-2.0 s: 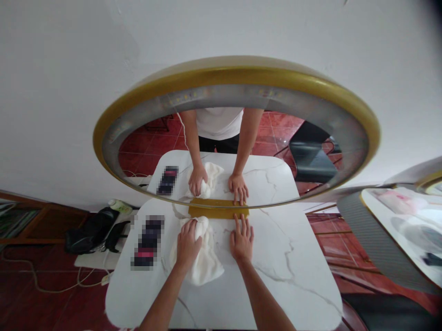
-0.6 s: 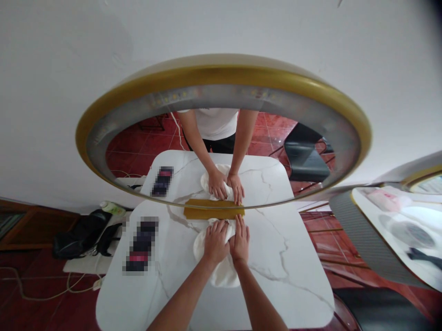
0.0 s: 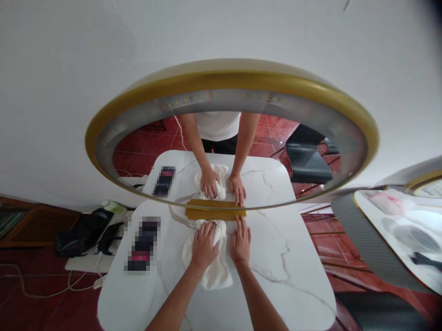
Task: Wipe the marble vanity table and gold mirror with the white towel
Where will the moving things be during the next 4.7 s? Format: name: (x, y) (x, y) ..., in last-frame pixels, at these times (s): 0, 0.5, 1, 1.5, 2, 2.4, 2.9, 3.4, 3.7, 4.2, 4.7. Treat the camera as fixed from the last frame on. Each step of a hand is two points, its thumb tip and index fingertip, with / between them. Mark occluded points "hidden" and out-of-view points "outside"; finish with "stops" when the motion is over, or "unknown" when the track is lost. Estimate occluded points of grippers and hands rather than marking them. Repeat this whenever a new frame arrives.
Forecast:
white towel: (209, 255) (182, 244) (185, 246) (188, 242) (193, 250) (196, 247) (211, 249) (189, 248) (185, 249) (188, 255) (188, 258)
left hand: (216, 240)/(216, 224) (185, 230)/(186, 214) (190, 232)/(193, 216) (192, 228)/(195, 212) (199, 237)/(201, 220) (201, 233)/(202, 216) (221, 238)/(224, 221) (193, 235)/(196, 218) (189, 237)/(191, 220) (188, 239)/(187, 222) (188, 242)/(190, 225)

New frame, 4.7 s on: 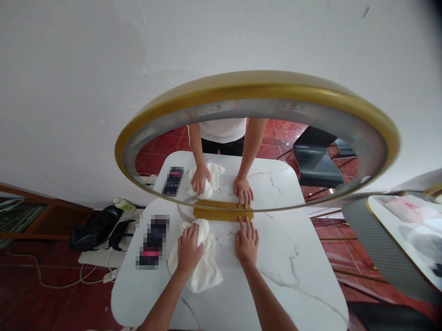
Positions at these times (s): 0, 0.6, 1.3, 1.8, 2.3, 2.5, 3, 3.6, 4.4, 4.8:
white towel: (197, 257) (193, 242) (195, 252) (212, 249) (208, 248) (201, 245) (218, 251) (199, 243) (220, 247) (203, 245)
left hand: (197, 241)/(198, 224) (195, 225)/(197, 210) (196, 238)/(197, 221) (217, 235)/(218, 219) (210, 233)/(210, 217) (202, 231)/(201, 215) (222, 239)/(222, 221) (201, 230)/(201, 214) (222, 234)/(221, 217) (203, 231)/(203, 216)

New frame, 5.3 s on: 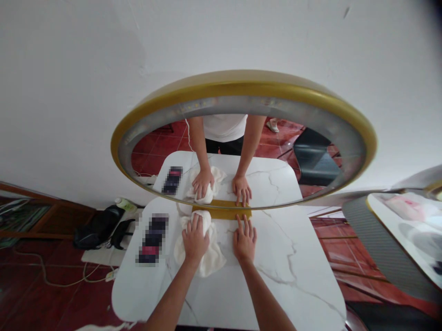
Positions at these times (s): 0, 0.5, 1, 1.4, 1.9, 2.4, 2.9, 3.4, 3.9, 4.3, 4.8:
white towel: (201, 246) (220, 251) (196, 244) (208, 251) (220, 249) (192, 244) (185, 237) (188, 239) (193, 246) (198, 241) (200, 250)
left hand: (203, 232)/(202, 216) (226, 237)/(224, 221) (197, 231)/(195, 216) (213, 237)/(212, 221) (228, 235)/(229, 220) (195, 231)/(198, 215) (192, 225)/(199, 211) (195, 225)/(200, 210) (199, 233)/(203, 217) (203, 227)/(206, 213) (206, 237)/(209, 221)

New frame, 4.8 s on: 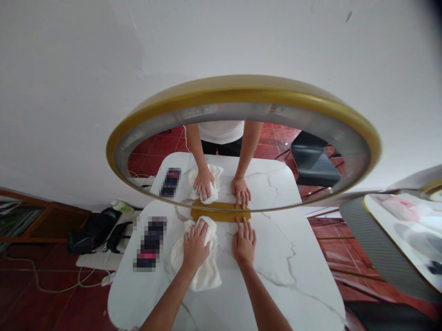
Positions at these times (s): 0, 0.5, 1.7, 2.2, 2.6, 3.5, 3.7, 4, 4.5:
white towel: (200, 255) (203, 251) (191, 252) (189, 241) (191, 249) (215, 254) (213, 253) (198, 252) (201, 252)
left hand: (206, 240)/(209, 224) (208, 238)/(210, 221) (192, 238)/(193, 221) (192, 225)/(193, 209) (192, 235)/(193, 218) (223, 242)/(224, 224) (219, 241)/(222, 223) (200, 238)/(202, 221) (204, 238)/(205, 220)

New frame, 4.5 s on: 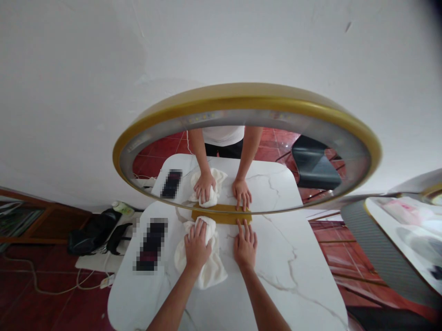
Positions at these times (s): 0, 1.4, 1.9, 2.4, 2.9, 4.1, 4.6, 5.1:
white towel: (202, 254) (189, 253) (179, 237) (203, 265) (210, 281) (198, 300) (204, 286) (206, 257)
left hand: (205, 240)/(206, 222) (176, 248)/(174, 235) (163, 254)/(163, 239) (187, 288)/(194, 269) (201, 293)/(211, 277) (183, 315)/(184, 282) (189, 297)/(191, 269) (193, 266)/(195, 244)

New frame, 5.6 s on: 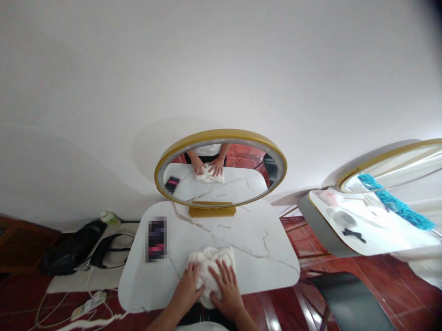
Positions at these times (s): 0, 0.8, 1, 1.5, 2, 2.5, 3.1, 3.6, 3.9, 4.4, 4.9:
white towel: (210, 273) (224, 254) (226, 242) (231, 238) (245, 266) (232, 243) (224, 243) (223, 271) (215, 258) (207, 236) (206, 251)
left hand: (200, 286)/(199, 266) (217, 266)/(211, 250) (221, 251)/(215, 237) (225, 248)/(219, 234) (242, 288)/(234, 260) (223, 253)/(219, 237) (218, 253)/(213, 238) (214, 289)/(211, 266) (205, 268)/(203, 252) (197, 243)/(196, 230) (196, 261)/(194, 247)
right hand: (213, 296)/(211, 270) (230, 271)/(225, 249) (231, 256)/(228, 237) (236, 251)/(232, 233) (257, 290)/(247, 264) (239, 258)/(233, 238) (231, 256)/(227, 238) (235, 293)/(226, 268) (223, 273)/(218, 252) (213, 247)/(210, 230) (211, 265)/(209, 246)

